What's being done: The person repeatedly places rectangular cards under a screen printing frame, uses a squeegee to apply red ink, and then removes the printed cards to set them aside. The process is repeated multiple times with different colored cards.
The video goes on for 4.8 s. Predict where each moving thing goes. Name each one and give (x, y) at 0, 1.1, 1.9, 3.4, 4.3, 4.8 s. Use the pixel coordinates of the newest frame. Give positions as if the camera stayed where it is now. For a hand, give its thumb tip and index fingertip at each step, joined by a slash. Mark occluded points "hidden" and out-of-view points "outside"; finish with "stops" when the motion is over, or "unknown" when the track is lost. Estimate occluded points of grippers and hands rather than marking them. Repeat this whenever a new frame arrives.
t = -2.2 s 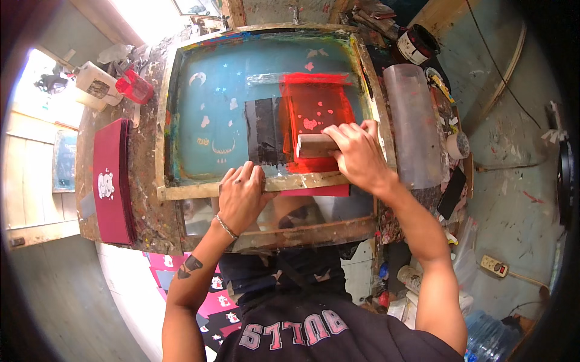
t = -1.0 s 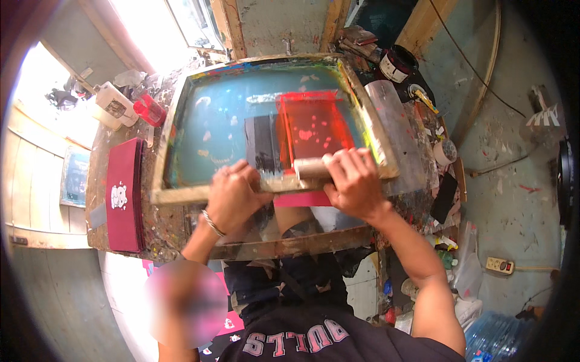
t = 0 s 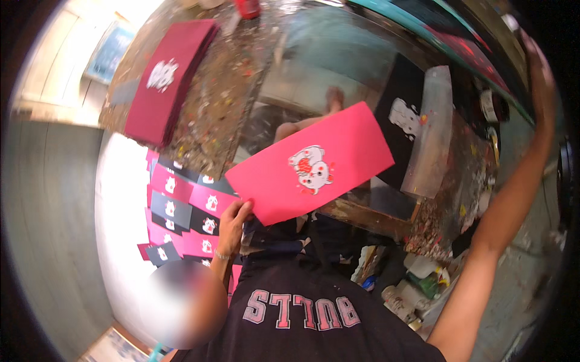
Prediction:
wooden screen printing frame: (453, 45) (401, 11) (414, 29) (457, 22) (446, 17) (432, 39)
pink card with hamster print: (310, 165) (158, 224) (150, 195) hidden hidden hidden
black card with hamster print: (399, 119) hidden hidden hidden (407, 125) (406, 146)
left hand: (251, 203)/(252, 203) (168, 245)/(169, 246) (221, 209)/(221, 205) unknown
right hand: (519, 38)/(518, 41) (514, 75)/(515, 81) (518, 88)/(513, 72) unknown

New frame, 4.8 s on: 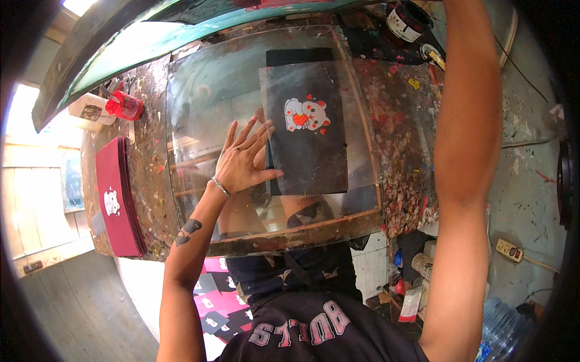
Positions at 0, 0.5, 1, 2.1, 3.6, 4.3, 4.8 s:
wooden screen printing frame: (213, 50) (228, 80) (240, 104) (254, 109) outside outside outside
wooden squeegee: hidden hidden (321, 133) (308, 91) hidden hidden hidden
clear plastic alignment sheet: (318, 113) (322, 101) (321, 119) stops
black card with hamster print: (306, 153) (305, 194) (305, 194) (305, 194) (251, 212) (231, 246) (223, 281)

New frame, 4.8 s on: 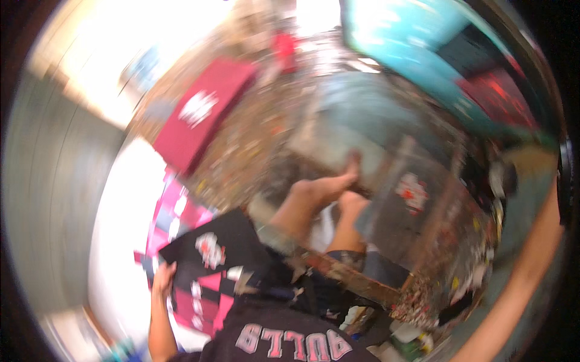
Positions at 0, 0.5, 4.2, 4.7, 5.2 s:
wooden screen printing frame: (449, 59) (441, 70) hidden hidden (465, 69)
clear plastic alignment sheet: (417, 204) (417, 204) (417, 204) (417, 204) (449, 217)
black card with hamster print: (216, 249) (182, 254) hidden hidden hidden
grey card with hamster print: (410, 195) (410, 195) (418, 202) (419, 201) (392, 250)
left hand: (178, 261)/(177, 256) (187, 272)/(187, 275) (352, 229)/(375, 189) (352, 229)/(375, 189) (431, 238)/(445, 219)
right hand: (536, 104)/(535, 93) (517, 142)/(524, 139) unknown

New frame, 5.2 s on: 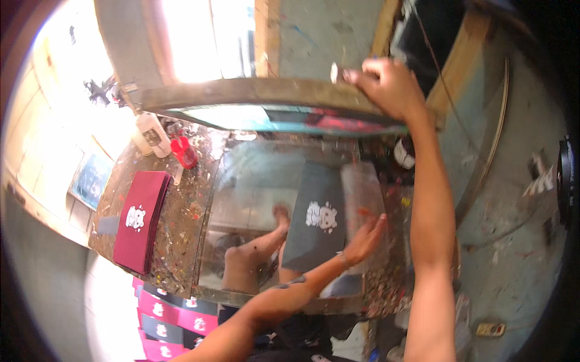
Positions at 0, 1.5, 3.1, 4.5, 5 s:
wooden screen printing frame: (281, 109) (288, 201) (293, 202) hidden (289, 144)
wooden squeegee: (353, 75) (328, 179) (325, 244) hidden hidden
clear plastic alignment sheet: (364, 213) (322, 224) stops
grey card with hamster print: (317, 219) (317, 219) (317, 219) (217, 319) outside
left hand: (359, 238)/(359, 217) (270, 268)/(265, 253) (273, 264)/(264, 249) (190, 348)/(192, 344) outside
right hand: (340, 74)/(369, 85) (338, 181)/(328, 173) (334, 246)/(332, 235) unknown

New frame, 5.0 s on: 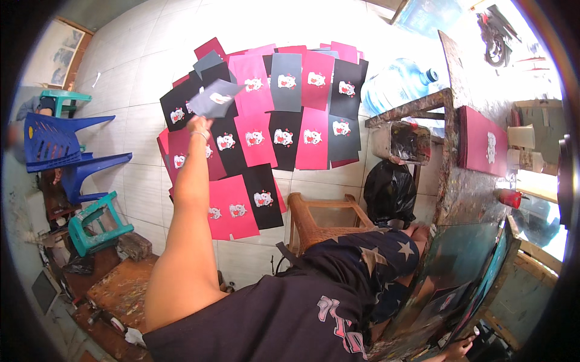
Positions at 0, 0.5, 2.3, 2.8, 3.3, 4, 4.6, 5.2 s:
wooden screen printing frame: (489, 285) (487, 290) hidden hidden (504, 316) (463, 287) stops
wooden squeegee: hidden hidden hidden hidden hidden (439, 310) (450, 310) (452, 305)
clear plastic alignment sheet: (442, 310) (442, 310) (442, 310) (442, 310) (439, 332) (427, 355) stops
grey card with hamster print: (216, 98) (201, 98) stops
black card with hamster print: (446, 301) hidden (442, 304) (441, 303) (427, 317) stops
left hand: (211, 115)/(211, 112) (191, 137)/(197, 142) (425, 286)/(446, 285) (424, 286)/(446, 285) (442, 339)/(437, 330) (431, 284)/(442, 280) stops

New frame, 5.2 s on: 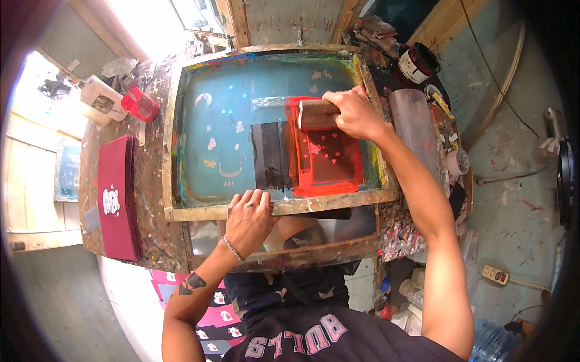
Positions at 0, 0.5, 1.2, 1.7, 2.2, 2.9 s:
wooden screen printing frame: (274, 131) (277, 130) (281, 82) (337, 35) (267, 9) (301, 6)
wooden squeegee: (324, 114) (324, 142) (367, 41) hidden hidden hidden
black card with hamster print: (322, 214) (322, 214) (322, 214) (266, 216) (219, 287) (190, 291)
left hand: (275, 218)/(265, 203) (275, 217)/(266, 204) (285, 169)/(266, 134) (233, 271)/(213, 257) (211, 315)/(214, 321) (193, 295)/(193, 296)
right hand: (340, 111)/(325, 102) (341, 142)/(329, 133) (350, 40)/(386, 39) outside (408, 0)/outside outside

